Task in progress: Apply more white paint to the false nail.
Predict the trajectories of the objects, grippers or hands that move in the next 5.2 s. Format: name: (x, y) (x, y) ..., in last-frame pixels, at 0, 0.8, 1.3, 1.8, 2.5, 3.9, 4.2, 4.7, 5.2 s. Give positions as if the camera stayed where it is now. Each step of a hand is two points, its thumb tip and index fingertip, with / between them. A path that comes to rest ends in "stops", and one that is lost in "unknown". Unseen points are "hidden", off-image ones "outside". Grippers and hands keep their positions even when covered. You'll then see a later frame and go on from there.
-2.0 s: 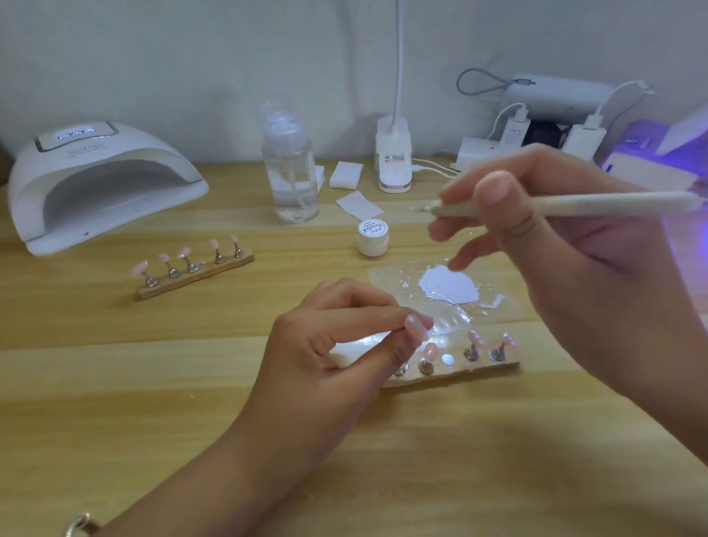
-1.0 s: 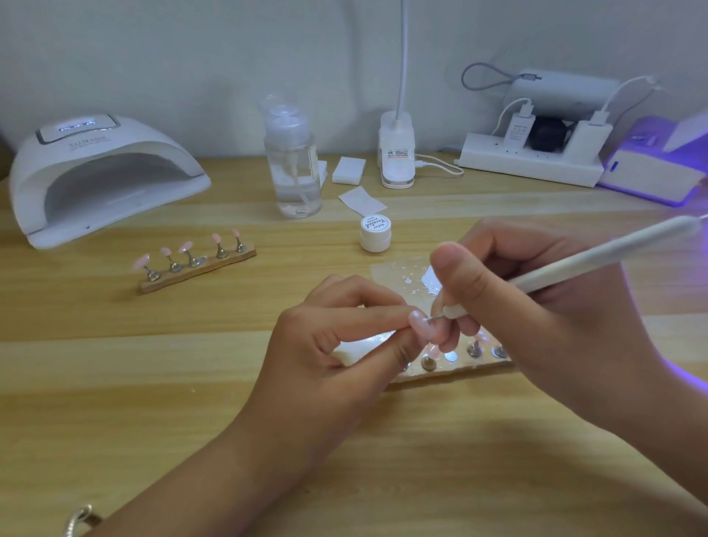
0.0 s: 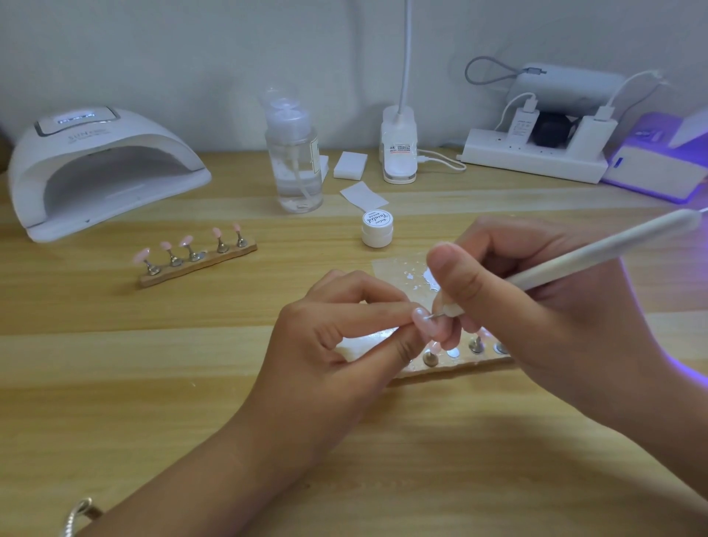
white dotting tool: (570, 262) (613, 201) (514, 235) (516, 235) (592, 243) (569, 259) (569, 254) (607, 208) (462, 310)
pink false nail on metal peg: (423, 321) (420, 318) (414, 309) (414, 309) (418, 315) (418, 316) (419, 316) (412, 309) (413, 309)
left hand: (433, 323)/(450, 325) (433, 317)/(451, 314) (427, 311)/(442, 317) (428, 309)/(443, 318) (432, 318)/(446, 320) (429, 320)/(448, 321) (427, 320)/(444, 327) (426, 315)/(435, 299) (421, 317)/(365, 309)
right hand: (432, 250)/(449, 303) (512, 150)/(524, 226) (466, 218)/(462, 262) (469, 221)/(463, 262) (476, 208)/(473, 283) (444, 234)/(452, 299) (461, 221)/(463, 293) (519, 150)/(478, 179) (400, 326)/(406, 247)

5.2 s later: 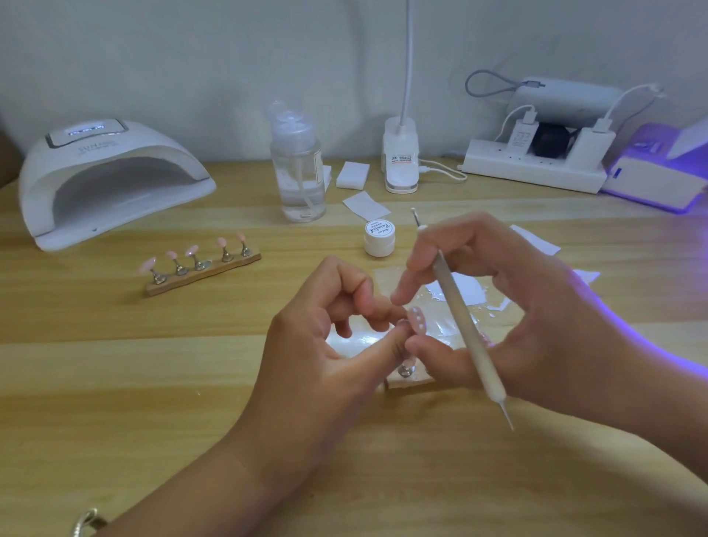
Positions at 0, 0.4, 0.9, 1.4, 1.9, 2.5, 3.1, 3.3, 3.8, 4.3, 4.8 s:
white dotting tool: (464, 321) (484, 317) (508, 335) (545, 283) (520, 247) (631, 233) (590, 287) (588, 286) (578, 287) (576, 287) (625, 227)
pink false nail on metal peg: (416, 321) (422, 318) (455, 350) (451, 359) stops
pink false nail on metal peg: (435, 363) (435, 363) (435, 363) (441, 356) (441, 365) (430, 333) (443, 345) stops
left hand: (424, 328)/(368, 320) (441, 337)/(381, 312) (449, 392)/(442, 355) (449, 367)/(448, 355) (446, 363)/(446, 367) (440, 337)/(441, 341) (448, 344)/(455, 336) (453, 343)/(454, 328) (446, 343)/(455, 340) stops
right hand: (403, 337)/(409, 260) (413, 331)/(426, 259) (451, 364)/(443, 305) (462, 279)/(448, 285) (477, 242)/(488, 271) (509, 192)/(513, 243) (475, 247)/(486, 312) (466, 251)/(484, 313) (450, 255)/(473, 315) (455, 263)/(466, 318) (536, 171)/(537, 247)

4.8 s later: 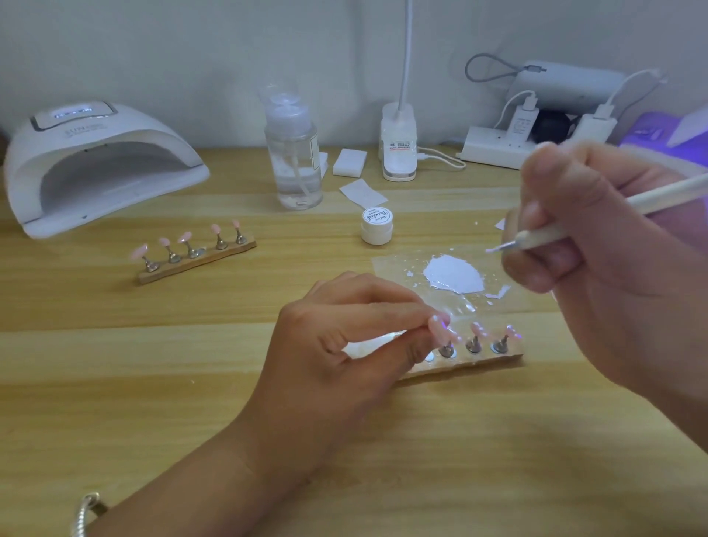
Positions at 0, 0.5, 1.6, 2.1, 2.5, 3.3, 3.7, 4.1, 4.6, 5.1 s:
white dotting tool: (635, 205) (524, 234) (595, 262) (584, 272) (579, 271) (624, 214) (528, 240) (528, 242) (587, 268) (578, 280)
pink false nail on metal peg: (438, 331) (437, 331) (431, 318) (433, 320) (432, 321) (429, 319) (426, 316) stops
left hand: (444, 327)/(453, 322) (436, 326)/(453, 316) (432, 316)/(437, 315) (433, 322)/(439, 317) (433, 323)/(439, 316) (430, 318)/(440, 318) (431, 314)/(442, 320) (430, 313)/(441, 327) (428, 314)/(434, 316) (427, 319)/(434, 317)
right hand: (542, 146)/(541, 228) (486, 202)/(468, 262) (500, 208)/(484, 286) (468, 231)/(466, 295) (467, 239)/(459, 299) (535, 156)/(519, 233) (472, 219)/(465, 260) (475, 220)/(468, 254) (482, 226)/(466, 285) (475, 235)/(464, 300)

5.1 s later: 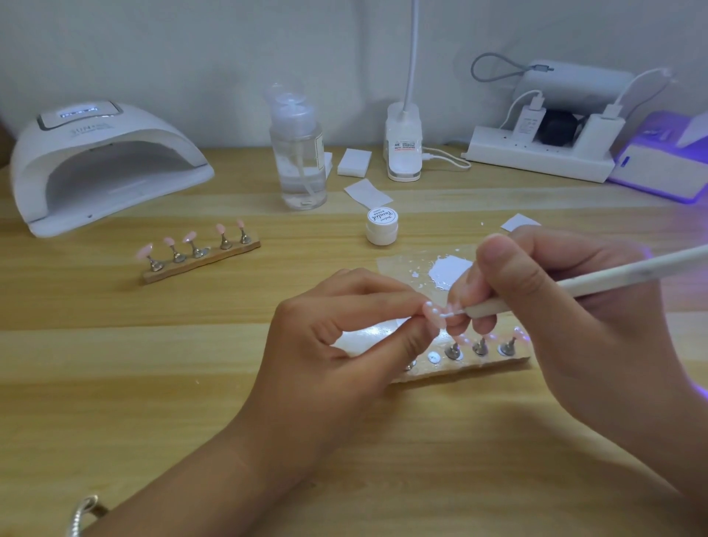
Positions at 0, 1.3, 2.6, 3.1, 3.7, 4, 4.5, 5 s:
white dotting tool: (592, 282) (620, 245) (519, 337) (532, 291) (560, 221) (588, 225) (549, 240) (540, 244)
pink false nail on metal peg: (434, 316) (430, 314) (439, 345) (437, 354) stops
large pink false nail on metal peg: (410, 364) (410, 364) (410, 364) (410, 348) (419, 357) (412, 332) (405, 302) (407, 304)
left hand: (434, 321)/(441, 319) (437, 315)/(443, 315) (422, 363)/(417, 356) (418, 351)/(412, 363) (411, 361)/(413, 364) (413, 344)/(417, 341) (408, 318)/(411, 314) (406, 317)/(414, 317)
right hand: (485, 236)/(473, 302) (536, 176)/(503, 255) (434, 367)/(433, 340) (445, 299)/(435, 297) (512, 203)/(508, 250) (553, 188)/(524, 235) (516, 212)/(499, 251) (501, 219)/(492, 256)

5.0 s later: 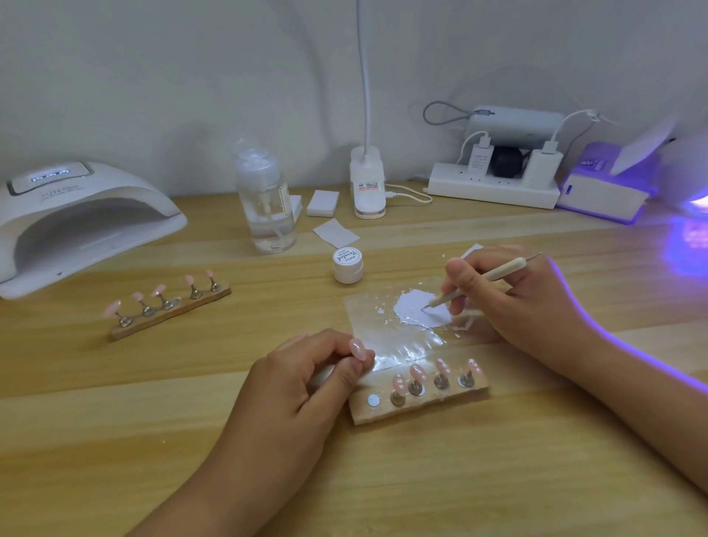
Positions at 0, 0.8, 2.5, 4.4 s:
white dotting tool: (487, 278) (494, 274) hidden (515, 334)
large pink false nail on metal peg: (358, 350) (359, 351) (386, 386) (388, 386)
left hand: (363, 360)/(373, 358) (366, 357)/(375, 356) (399, 372)/(418, 377) (402, 380)/(414, 375)

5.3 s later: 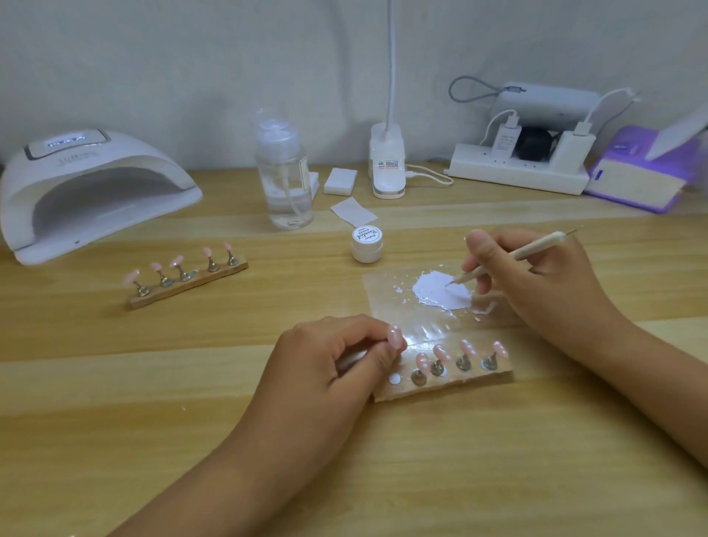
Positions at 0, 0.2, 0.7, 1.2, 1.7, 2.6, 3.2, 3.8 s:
white dotting tool: (513, 257) (510, 260) (513, 259) (570, 269) (564, 308) (557, 306) (556, 302) (589, 249)
large pink false nail on metal peg: (395, 339) (395, 339) (395, 338) (416, 346) (421, 350) (420, 352) (420, 351) (415, 346)
left hand: (399, 340)/(409, 354) (398, 340)/(407, 354) (398, 340)/(407, 354) (420, 342)/(429, 349) (431, 345)/(437, 351) (428, 347)/(443, 351) (430, 348)/(441, 352) (423, 341)/(431, 347)
right hand: (472, 230)/(468, 274) (465, 238)/(465, 278) (471, 235)/(466, 275) (469, 222)/(457, 289) (444, 274)/(451, 338) (437, 279)/(450, 339) (433, 275)/(450, 338) (492, 202)/(512, 276)

